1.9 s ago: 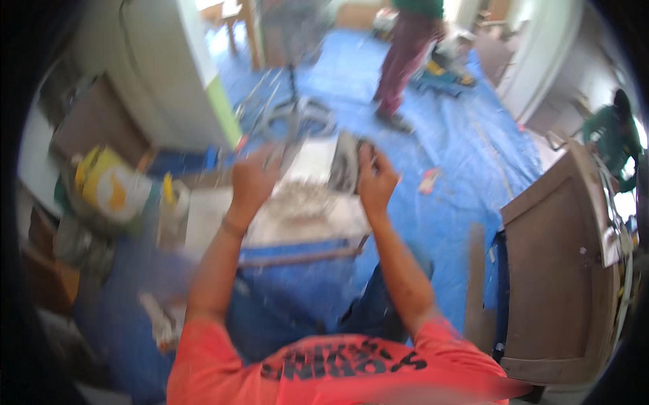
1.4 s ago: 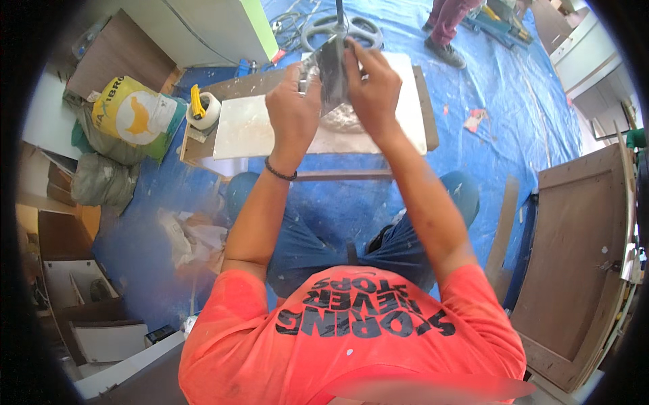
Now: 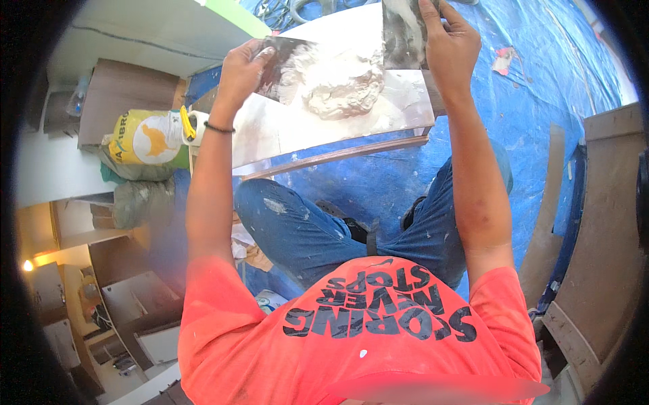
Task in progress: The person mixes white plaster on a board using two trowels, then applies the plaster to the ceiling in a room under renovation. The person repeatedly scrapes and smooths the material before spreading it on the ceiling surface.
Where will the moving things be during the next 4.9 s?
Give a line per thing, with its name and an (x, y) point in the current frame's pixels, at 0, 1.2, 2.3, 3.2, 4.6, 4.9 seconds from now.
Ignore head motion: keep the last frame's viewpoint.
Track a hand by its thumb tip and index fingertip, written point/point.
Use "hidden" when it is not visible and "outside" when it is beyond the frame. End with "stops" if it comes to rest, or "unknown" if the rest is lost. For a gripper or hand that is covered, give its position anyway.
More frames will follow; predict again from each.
gray metal scraper blade: (287, 67) (271, 78) (292, 56) (337, 75) (271, 53) (278, 56)
dark metal scraper blade with white streak: (406, 33) (415, 33) (411, 30) (406, 32) (365, 39) (296, 65)
mound of white plaster: (340, 85) (346, 92) (341, 63) (354, 68) (331, 68) (341, 82)
left hand: (268, 54)/(272, 47) (249, 92)/(249, 78) (274, 44)/(281, 46) (324, 82)/(330, 70) (269, 42)/(268, 54) (281, 52)/(282, 59)
right hand: (421, 0)/outside outside outside (426, 6)/(418, 5) (375, 16)/(379, 9) (305, 55)/(304, 37)

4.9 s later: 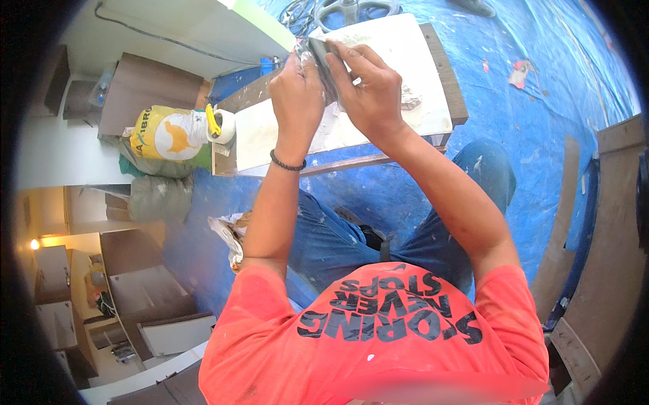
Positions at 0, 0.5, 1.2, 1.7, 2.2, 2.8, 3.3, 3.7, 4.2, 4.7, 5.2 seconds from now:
gray metal scraper blade: (307, 61) (286, 106) (348, 34) (309, 54) (292, 84) (390, 150) (354, 65) (305, 100) (306, 59) (354, 78) (349, 51)
dark metal scraper blade with white streak: (324, 69) (379, 53) (412, 47) (394, 46) (344, 51) (339, 47) (347, 28) (358, 28) (377, 23) (389, 21) (390, 23)
mound of white plaster: (375, 86) (375, 86) (364, 80) (356, 90) (352, 97) (352, 97) (369, 66) (360, 68) (358, 63) (372, 71) (366, 82)
left hand: (311, 57)/(310, 63) (272, 103)/(275, 104) (355, 23)/(356, 22) (296, 47)/(293, 45) (273, 89)/(271, 82) (377, 168)/(381, 163) (321, 65)/(333, 60) (273, 108)/(285, 107) (302, 48)/(303, 47) (330, 89)/(338, 83) (324, 59)/(332, 51)
right hand: (333, 61)/(333, 43) (377, 25)/(386, 11) (425, 15)/(424, 12) (404, 22)/(407, 14) (346, 33)/(346, 20) (348, 37)/(345, 28) (361, 18)/(359, 11) (373, 15)/(368, 6) (390, 11)/(384, 1) (402, 5)/outside (402, 11)/(399, 2)

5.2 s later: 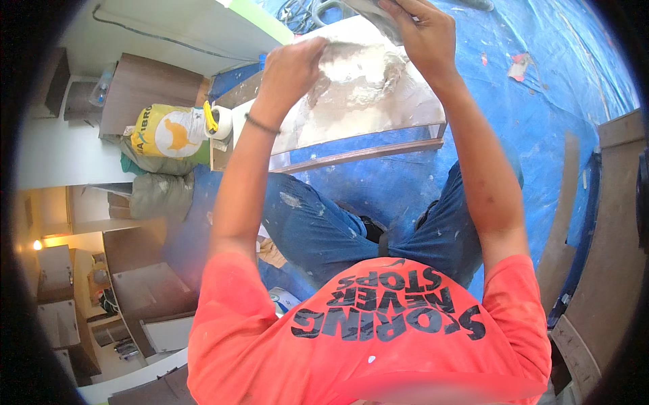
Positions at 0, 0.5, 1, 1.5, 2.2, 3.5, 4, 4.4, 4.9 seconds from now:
gray metal scraper blade: (340, 46) (347, 33) (354, 38) (357, 42) (346, 34) (300, 53) (267, 58) (280, 70) (303, 84)
dark metal scraper blade with white streak: (377, 15) (380, 17) (375, 19) (385, 21) (389, 24) (331, 50) (337, 48) (343, 49) (364, 32)
mound of white plaster: (355, 75) (359, 76) (358, 81) (366, 82) (361, 79) (329, 89) stops
left hand: (315, 54)/(323, 46) (327, 45)/(334, 36) (336, 44)/(341, 37) (341, 48)/(348, 41) (325, 36)/(332, 31) (288, 39)/(290, 55) (261, 67)/(256, 66) (280, 82)/(279, 67) (296, 106)/(300, 85)
right hand: (388, 3)/outside (390, 1)/outside (387, 4)/outside (393, 1)/outside outside (332, 34)/(336, 21) (345, 44)/(343, 33) (366, 54)/(355, 48) (384, 48)/(370, 44)

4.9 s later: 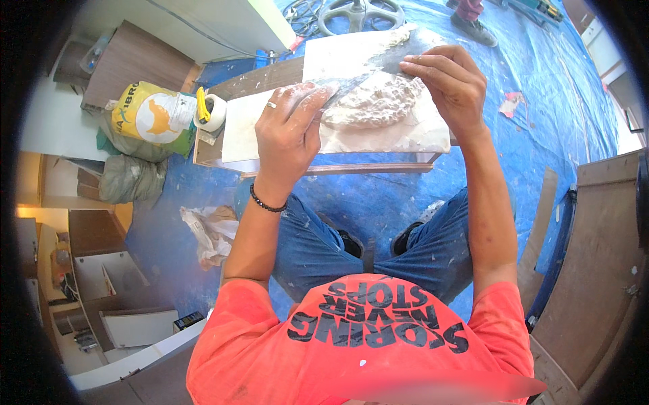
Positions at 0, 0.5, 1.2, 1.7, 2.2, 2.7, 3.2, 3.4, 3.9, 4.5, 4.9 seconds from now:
gray metal scraper blade: (330, 89) (347, 79) (325, 76) (355, 108) (327, 73) (326, 57) (330, 90) (290, 82) (283, 64) (310, 65) (346, 70)
dark metal scraper blade with white streak: (402, 53) (390, 67) (363, 87) (389, 73) (395, 48) (383, 66) (370, 68) (379, 59) (391, 65) (379, 85) (397, 67)
left hand: (315, 110)/(327, 89) (327, 97)/(340, 81) (339, 102)/(356, 93) (340, 133)/(355, 126) (307, 95)/(316, 81) (315, 75)/(327, 61) (327, 119)/(347, 106) (294, 101)/(305, 87) (264, 82)/(261, 80) (306, 90)/(297, 90) (335, 88)/(326, 86)
right hand: (416, 73)/(406, 66) (404, 90)/(392, 84) (383, 87)/(374, 79) (387, 70)/(379, 63) (403, 71)/(396, 65) (403, 74)/(398, 65) (387, 74)/(381, 64) (395, 63)/(393, 55) (428, 51)/(421, 48) (409, 72)/(410, 63) (427, 54)/(423, 45)

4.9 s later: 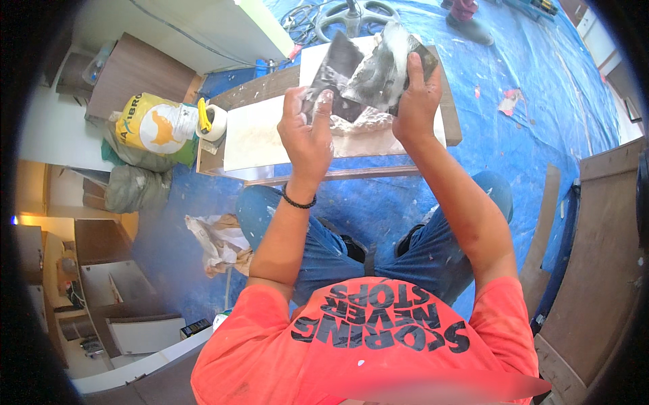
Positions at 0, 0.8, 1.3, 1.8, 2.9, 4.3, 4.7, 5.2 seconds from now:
gray metal scraper blade: (337, 77) (332, 87) (346, 82) (286, 46) (303, 63) (304, 58) (326, 77) (348, 64)
dark metal scraper blade with white streak: (388, 71) (411, 55) (426, 53) (384, 73) (379, 84) (401, 63) (399, 63) (408, 61)
left hand: (327, 95)/(318, 93) (312, 88)/(305, 81) (342, 125)/(368, 107) (286, 59)/(290, 41) (294, 87)/(274, 87) (284, 75)/(274, 69) (297, 78)/(300, 67) (338, 70)/(325, 56)
right hand: (416, 56)/(413, 48) (443, 44)/(437, 38) (459, 48)/(455, 39) (404, 52)/(400, 45) (403, 68)/(411, 63) (420, 52)/(404, 44) (409, 46)/(393, 38) (430, 49)/(430, 41)

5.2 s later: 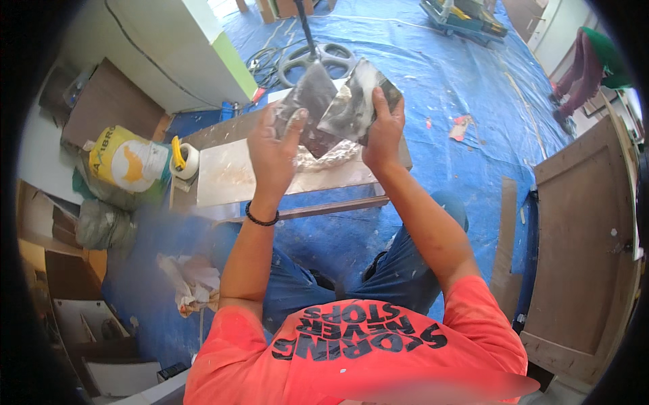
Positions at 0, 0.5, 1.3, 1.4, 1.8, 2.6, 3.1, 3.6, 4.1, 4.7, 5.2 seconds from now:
gray metal scraper blade: (309, 109) (303, 127) (297, 127) (309, 134) (291, 99) (249, 184) (253, 144) (320, 92) (342, 122) (343, 96) (361, 158)
dark metal scraper blade with white streak: (359, 103) (386, 89) (382, 91) (379, 91) (352, 106) (378, 100) (385, 96) (404, 92) (417, 92) (417, 89) (430, 90)
mound of white plaster: (327, 152) (327, 152) (327, 152) (327, 152) (327, 152) (327, 152) (328, 139) (326, 139) (343, 138) (332, 141) (334, 146)
left hand: (301, 115)/(290, 102) (302, 127)/(291, 112) (272, 124)/(267, 112) (283, 129)/(279, 114) (270, 98)/(264, 87) (235, 180)/(236, 175) (245, 138)/(245, 135) (325, 85)/(324, 78) (325, 113)/(341, 116) (345, 85)/(352, 75) (361, 146)/(371, 150)
right hand: (378, 90)/(378, 83) (409, 79)/(406, 72) (409, 84)/(409, 74) (408, 84)/(406, 73) (373, 80)/(365, 77) (408, 70)/(399, 67) (417, 69)/(405, 65) (449, 72)/(438, 67) (459, 76)/(449, 71) (460, 76)/(447, 68) (472, 82)/(463, 77)

